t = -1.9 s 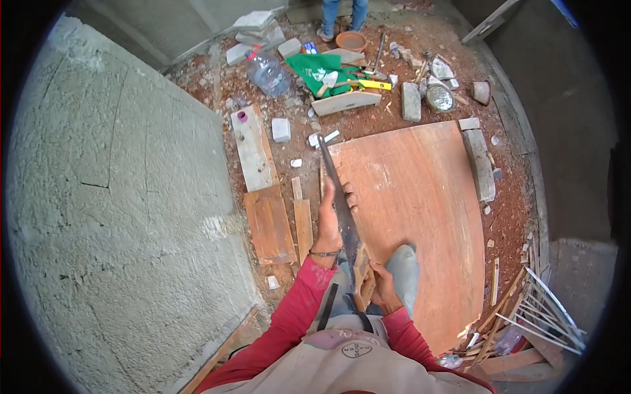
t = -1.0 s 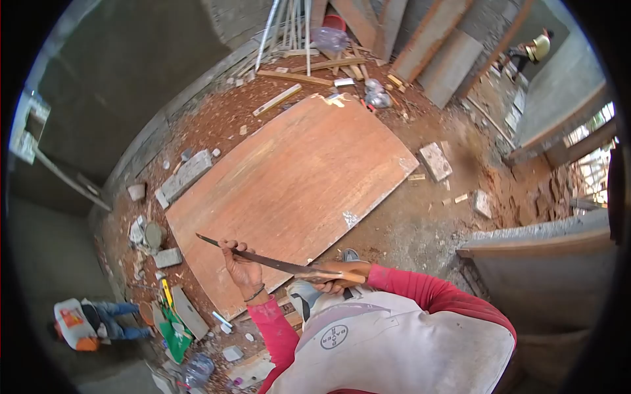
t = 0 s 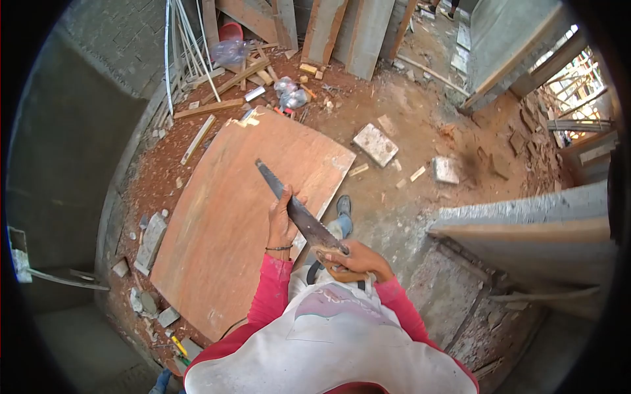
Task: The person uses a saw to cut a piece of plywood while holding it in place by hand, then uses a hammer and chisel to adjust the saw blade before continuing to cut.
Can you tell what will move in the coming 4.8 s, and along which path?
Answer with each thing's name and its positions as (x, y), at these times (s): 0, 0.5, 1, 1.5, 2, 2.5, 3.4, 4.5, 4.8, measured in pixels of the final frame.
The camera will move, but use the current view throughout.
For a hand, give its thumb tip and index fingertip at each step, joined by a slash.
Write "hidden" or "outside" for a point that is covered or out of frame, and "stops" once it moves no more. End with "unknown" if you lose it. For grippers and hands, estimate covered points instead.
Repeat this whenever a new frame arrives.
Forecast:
hand saw with wooden handle: (308, 225) (353, 137) (345, 77) (359, 75) (345, 65) (313, 85) (311, 99) (316, 97) (326, 109)
large reddish plywood sheet: (242, 212) (242, 212) (242, 212) (242, 212) (242, 212) (242, 212) (242, 212) (242, 212) (284, 123)
left hand: (285, 187)/(292, 190) (287, 101)/(295, 104) (297, 84)/(305, 89) (317, 71)/(325, 69) (307, 67)/(313, 65) (292, 88)/(295, 85) (294, 103)/(293, 100) (302, 97)/(299, 96) (310, 109)/(310, 103)
right hand: (325, 261)/(325, 254) (389, 155)/(391, 161) (366, 84)/(368, 91) (379, 44)/(383, 49) (376, 54)/(380, 57) (327, 78)/(329, 80) (284, 97)/(284, 98) (300, 119)/(298, 115) (303, 132)/(306, 134)

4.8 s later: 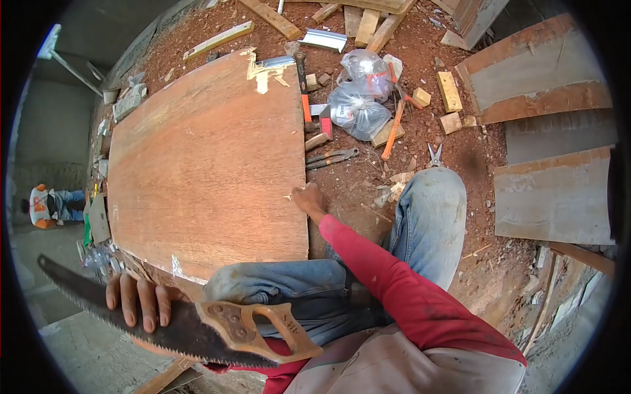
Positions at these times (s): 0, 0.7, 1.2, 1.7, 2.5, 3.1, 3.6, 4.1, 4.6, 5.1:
hand saw with wooden handle: (187, 327) (218, 374) outside (217, 350) (187, 252) (206, 272) (186, 283) (231, 214) (244, 180) (332, 238)
large reddish plywood sheet: (207, 167) (224, 162) (152, 193) (198, 189) (120, 247) stops
hatchet-like hammer with wedge head and wooden handle: (317, 142) (317, 142) (317, 142) (317, 142) (317, 142) (317, 142) (306, 137) (360, 173) (491, 291) (497, 281)
left hand: (113, 302)/(112, 299) (109, 342)/(118, 352) (107, 361)/(119, 371) (124, 329)/(122, 326) (132, 216)/(144, 208) (133, 226)/(136, 218) (126, 244)/(134, 236) (160, 156)/(180, 152) (195, 140)/(227, 143) (314, 225)/(335, 226)
right hand: (292, 186)/(303, 189) (241, 183)/(255, 192) (170, 248)/(165, 245) (237, 191)/(243, 200) (305, 157)/(306, 153) (344, 180)/(339, 173) (303, 148)/(300, 136) (383, 171)/(392, 159) (554, 246)/(539, 202) (480, 234)/(483, 207)

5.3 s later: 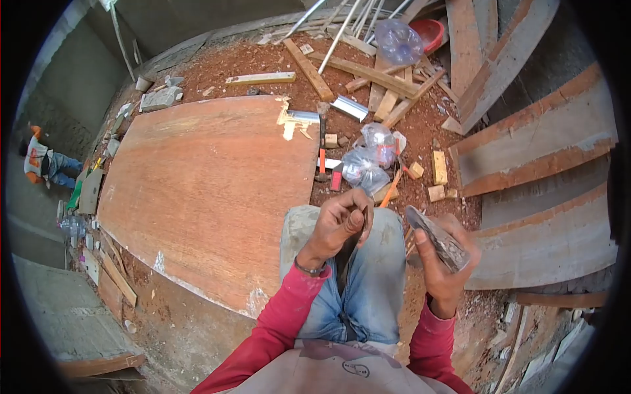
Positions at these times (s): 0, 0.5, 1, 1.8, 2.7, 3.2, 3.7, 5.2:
hand saw with wooden handle: (348, 246) (330, 231) (341, 256) (372, 252) (372, 252) (372, 257) (386, 259) (401, 255)
hatchet-like hammer with wedge head and wooden handle: (436, 243) (441, 248) (389, 235) (437, 203) (432, 197) (430, 199) (444, 194) (472, 205)
left hand: (355, 214)/(365, 218) (308, 129)/(336, 154) (331, 191)/(341, 203) (381, 190)/(378, 205) (384, 190)/(380, 200) (386, 191)/(392, 201) (396, 177)/(405, 176) (416, 171)/(425, 179)
right hand: (417, 232)/(426, 219) (426, 234)/(446, 229) (388, 233)/(419, 226) (428, 207)/(470, 189) (428, 207)/(466, 189) (426, 209)/(463, 188) (445, 200)/(471, 186) (450, 211)/(491, 197)

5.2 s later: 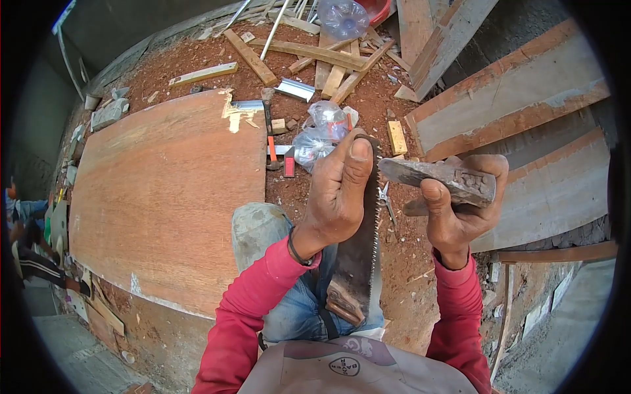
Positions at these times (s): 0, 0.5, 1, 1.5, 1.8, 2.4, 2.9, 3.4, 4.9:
hatchet-like hammer with wedge head and wooden handle: (437, 182) (424, 168) (435, 183) (435, 194) (425, 175) (437, 191) (425, 180) (425, 182) (429, 200)
left hand: (361, 145)/(375, 153) (358, 151)/(367, 136) (363, 152)/(381, 163) (366, 149)/(378, 169) (367, 143)/(372, 148) (368, 138)/(375, 162) (365, 137)/(372, 146) (360, 138)/(381, 151) (363, 132)/(369, 161)
right hand: (411, 188)/(460, 165) (422, 160)/(443, 160) (414, 188)/(455, 166) (399, 202)/(451, 176) (422, 170)/(444, 169) (422, 193)/(457, 174) (419, 177)/(443, 173) (415, 183)/(441, 174) (403, 207)/(448, 185)

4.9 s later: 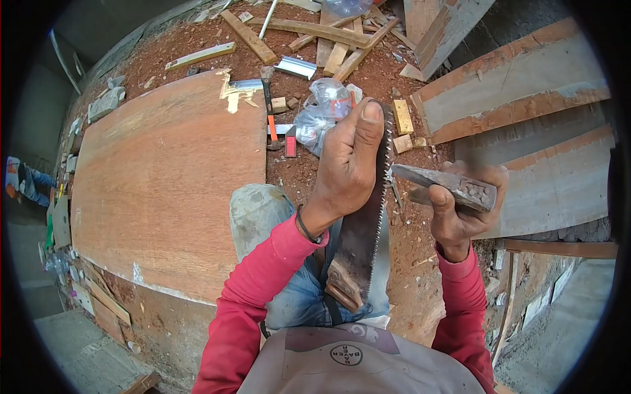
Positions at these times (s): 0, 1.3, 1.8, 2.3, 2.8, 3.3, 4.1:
hatchet-like hammer with wedge head and wooden handle: (446, 187) (432, 179) (432, 174) (427, 182) (430, 187) (427, 191) (428, 198)
left hand: (372, 108)/(378, 140) (363, 101)/(369, 132) (362, 100)/(369, 133) (355, 97)/(366, 132) (355, 101)/(364, 137) stops
right hand: (416, 193)/(466, 170) (407, 178)/(449, 166) (417, 175)/(447, 164) (405, 182)/(443, 172) (406, 188)/(446, 174) (399, 192)/(441, 179) (401, 204)/(442, 184)

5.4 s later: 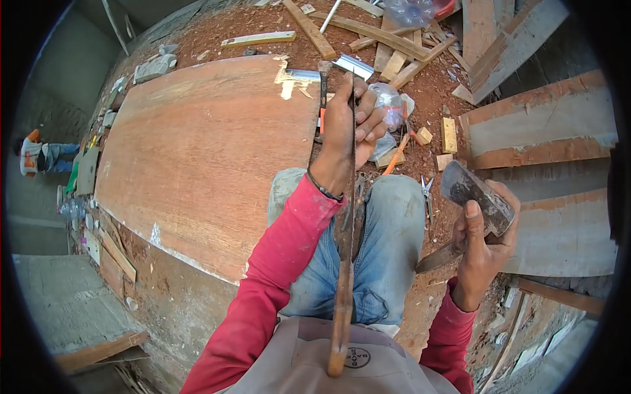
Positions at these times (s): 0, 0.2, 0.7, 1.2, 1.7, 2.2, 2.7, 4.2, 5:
hand saw with wooden handle: (348, 231) (348, 231) (334, 239) (335, 236) (344, 234) (379, 164) (319, 134) (336, 121) (332, 119)
hatchet-like hammer with wedge head and wooden handle: (473, 205) (470, 204) (467, 199) (469, 200) (468, 181) hidden hidden hidden hidden
left hand: (347, 73)/(359, 92) (337, 72)/(349, 88) (332, 80)/(331, 88) (326, 84)/(323, 92) (323, 81)/(325, 94) (286, 71)/(310, 75) (221, 79)/(247, 75) (302, 224)/(277, 206) (292, 223)/(277, 206)
right hand: (474, 200)/(491, 183) (466, 200)/(484, 184) (463, 195)/(481, 180) (470, 194)/(485, 178) (470, 170)/(477, 160) (468, 144)/(462, 135) (355, 195)/(351, 172) (361, 135)/(362, 137) (361, 137)/(363, 137)

